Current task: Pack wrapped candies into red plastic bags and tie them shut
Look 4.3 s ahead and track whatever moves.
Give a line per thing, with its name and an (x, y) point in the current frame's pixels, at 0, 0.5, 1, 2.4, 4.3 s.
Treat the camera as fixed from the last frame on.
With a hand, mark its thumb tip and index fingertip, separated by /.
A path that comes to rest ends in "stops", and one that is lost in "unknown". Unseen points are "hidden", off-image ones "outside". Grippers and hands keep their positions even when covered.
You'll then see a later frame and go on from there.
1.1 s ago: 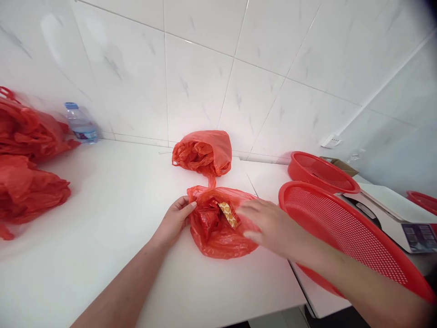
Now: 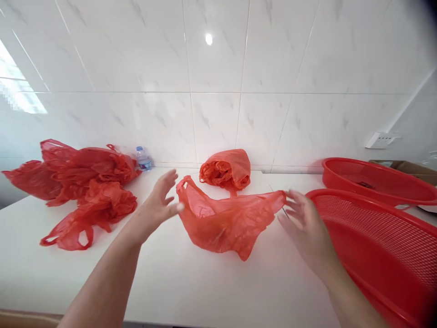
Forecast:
red plastic bag: (227, 221) (229, 220) (228, 209) (234, 224) (208, 204)
left hand: (183, 202)/(176, 175) (217, 204)/(217, 195) (206, 188)/(209, 186) (222, 207)/(221, 211) (200, 207)/(203, 203)
right hand: (284, 217)/(290, 194) (252, 199)/(249, 191) (263, 174)/(240, 183) (229, 205)/(224, 196) (236, 200)/(233, 200)

